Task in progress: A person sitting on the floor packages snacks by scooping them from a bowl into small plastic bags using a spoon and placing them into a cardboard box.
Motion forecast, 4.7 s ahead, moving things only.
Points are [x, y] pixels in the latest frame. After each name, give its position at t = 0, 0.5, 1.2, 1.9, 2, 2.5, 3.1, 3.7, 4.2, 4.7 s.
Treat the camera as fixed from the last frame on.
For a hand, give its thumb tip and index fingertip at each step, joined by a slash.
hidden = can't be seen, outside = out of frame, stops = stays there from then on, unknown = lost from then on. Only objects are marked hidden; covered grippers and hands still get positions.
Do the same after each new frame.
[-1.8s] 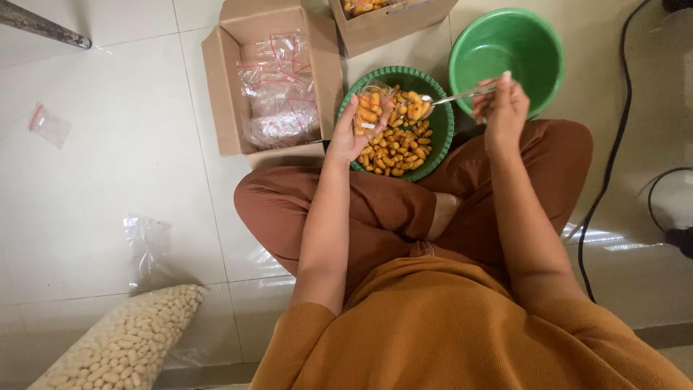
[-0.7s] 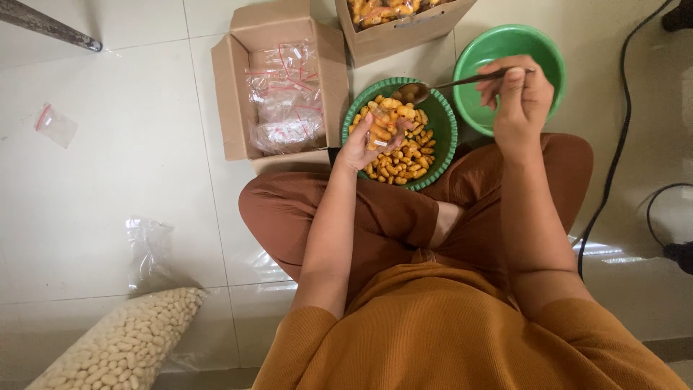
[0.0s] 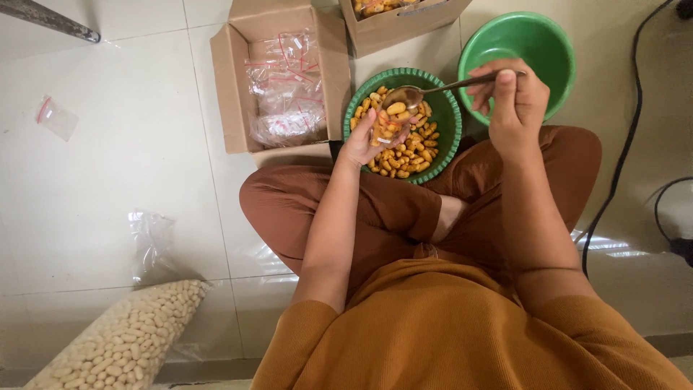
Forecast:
metal spoon: [441, 89] [435, 98] [439, 95] [447, 124] [443, 132] [463, 132] stops
small clear zip bag: [391, 124] [389, 130] [391, 132] [390, 125] [391, 122] [409, 139] [406, 142] [412, 143] stops
left hand: [374, 108]/[407, 107] [369, 119]/[408, 108] [374, 121]/[411, 103] [387, 102]/[397, 98] [389, 100]/[400, 96] [412, 115]/[420, 97] [412, 127]/[408, 131] [414, 121]/[416, 129] [420, 131]/[420, 127] [417, 126]/[418, 127]
right hand: [505, 68]/[481, 72] [493, 83]/[473, 86] [499, 82]/[480, 84] [468, 131]/[472, 132] [467, 139]/[473, 134] [423, 123]/[421, 120] [420, 128]/[418, 126] [421, 124]/[421, 122] [422, 126]/[428, 126] [427, 127]/[438, 113]

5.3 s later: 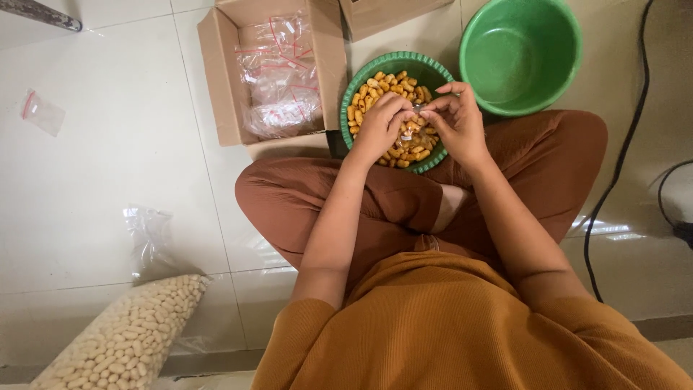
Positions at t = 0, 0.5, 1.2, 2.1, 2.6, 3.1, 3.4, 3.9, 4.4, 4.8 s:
small clear zip bag: [414, 131] [414, 130] [419, 128] [415, 131] [411, 137] [424, 145] [423, 149] [433, 136] [425, 121] [410, 116]
left hand: [412, 111]/[413, 113] [410, 113]/[412, 116] [417, 104]/[411, 117] [417, 115]/[412, 120] [413, 120]/[408, 125] [422, 136]/[421, 134] [419, 132]/[421, 141] [442, 160]/[430, 132] [424, 143]/[417, 111] [403, 137]/[396, 103]
right hand: [424, 111]/[441, 91] [421, 115]/[438, 100] [428, 111]/[447, 102] [422, 125]/[429, 119] [427, 134]/[425, 134] [433, 147]/[444, 147] [433, 146]/[437, 144] [454, 131]/[454, 138] [448, 110]/[450, 120] [430, 101]/[433, 117]

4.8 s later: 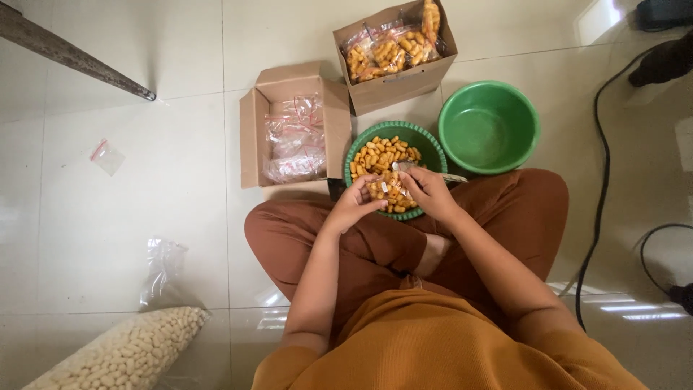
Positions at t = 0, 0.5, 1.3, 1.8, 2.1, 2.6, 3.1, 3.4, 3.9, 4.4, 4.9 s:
small clear zip bag: [390, 187] [382, 177] [386, 188] [385, 190] [403, 121] [361, 60] hidden hidden hidden hidden hidden
small clear zip bag: hidden hidden hidden hidden hidden hidden [311, 148] [306, 154] [383, 160] [382, 174] [381, 187]
left hand: [385, 205]/[380, 177] [380, 191]/[373, 173] [385, 205]/[381, 185] [387, 206]/[381, 182] [384, 196]/[373, 175] [387, 203]/[385, 188] [384, 209]/[388, 202] [382, 209]/[388, 200] [374, 185]/[376, 177] [376, 189]/[375, 190] [380, 189]/[379, 193]
right hand: [403, 176]/[407, 189] [401, 171]/[406, 189] [401, 173]/[407, 187] [403, 170]/[404, 182] [423, 106]/[420, 115] [364, 63]/[379, 44] [325, 159]/[322, 156] [313, 159]/[319, 153] [387, 168]/[402, 163] [383, 197]/[388, 187] [391, 189]/[390, 187]

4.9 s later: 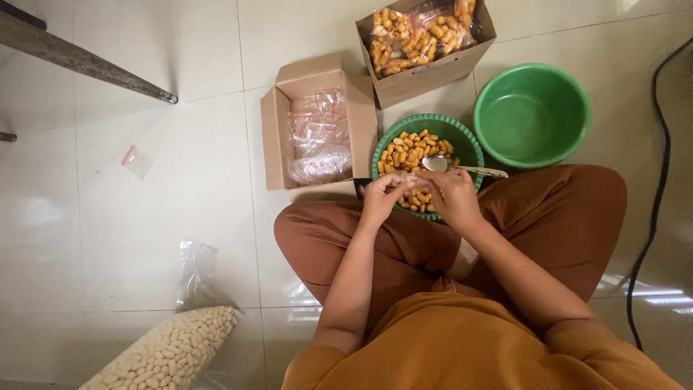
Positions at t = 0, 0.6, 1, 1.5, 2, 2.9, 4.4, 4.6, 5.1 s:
metal spoon: [461, 168] [461, 168] [461, 168] [461, 168] [461, 168] [459, 156] [437, 168] [427, 182] [419, 188]
small clear zip bag: [412, 180] [410, 173] [414, 186] [411, 189] [409, 185] [394, 183] [401, 184] [401, 187] [401, 191]
left hand: [410, 182]/[408, 186] [405, 186]/[404, 186] [425, 195]/[413, 168] [411, 198]/[406, 172] [423, 198]/[405, 176] [413, 184]/[393, 173] [417, 189]/[398, 173] [417, 189]/[398, 176] [418, 189]/[399, 179]
right hand: [422, 183]/[421, 181] [426, 180]/[421, 171] [424, 185]/[422, 171] [410, 204]/[411, 193] [417, 200]/[416, 194] [472, 150]/[470, 151] [464, 155]/[453, 160] [435, 179]/[429, 175] [431, 189]/[425, 186]

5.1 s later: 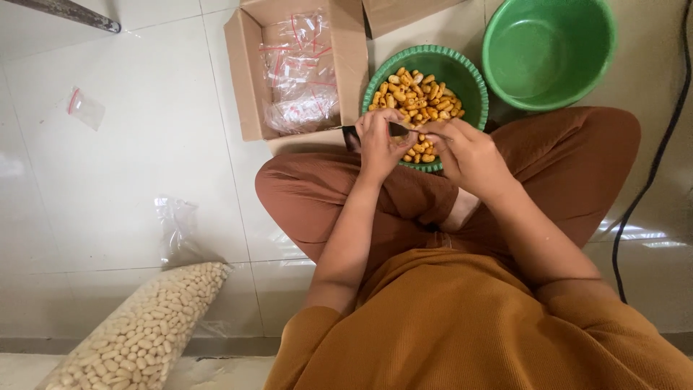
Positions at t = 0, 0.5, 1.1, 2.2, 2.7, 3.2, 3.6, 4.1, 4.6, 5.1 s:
metal spoon: [422, 130] [423, 131] [469, 88] [428, 123] [431, 127] [476, 97] [467, 104] [475, 106] [459, 136] [472, 162]
right hand: [436, 130]/[429, 127] [449, 128]/[436, 126] [486, 79]/[478, 83] [448, 116]/[439, 115] [446, 124]/[439, 123] [488, 88]/[483, 88] [493, 84]/[479, 90] [503, 82]/[484, 87] [458, 125]/[447, 115] [464, 132]/[451, 123]

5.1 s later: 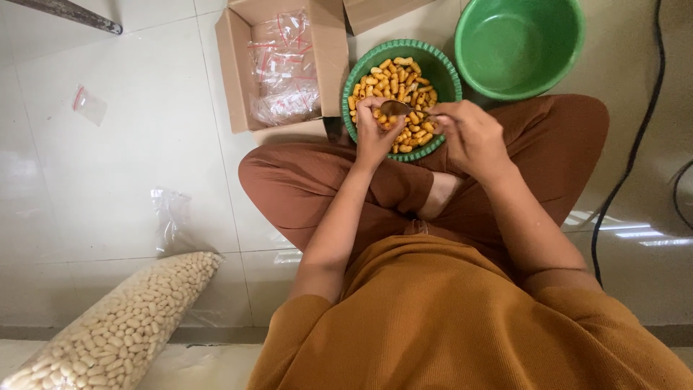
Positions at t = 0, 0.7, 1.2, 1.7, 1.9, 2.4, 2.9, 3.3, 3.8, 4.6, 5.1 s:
metal spoon: [422, 112] [433, 120] [427, 110] [438, 103] [424, 77] stops
small clear zip bag: [388, 120] [391, 118] [388, 119] [385, 84] [393, 73] [435, 91] [429, 119] [426, 97] [415, 53] [424, 7] [383, 37]
left hand: [400, 115]/[380, 105] [410, 119]/[389, 98] [406, 113]/[387, 97] [404, 73]/[394, 89] [418, 63]/[403, 60] [428, 94]/[432, 76] [428, 107]/[428, 99] [418, 88]/[424, 83] [383, 71]/[369, 38] [366, 115]/[354, 107] [366, 119]/[357, 113]
right hand: [443, 115]/[431, 108] [461, 105]/[447, 105] [460, 100]/[451, 98] [462, 105]/[466, 96] [432, 112]/[445, 81] [434, 111]/[443, 70] [429, 113]/[430, 94] [426, 96]/[428, 81] [434, 37]/[428, 25] outside [387, 45]/[393, 30]

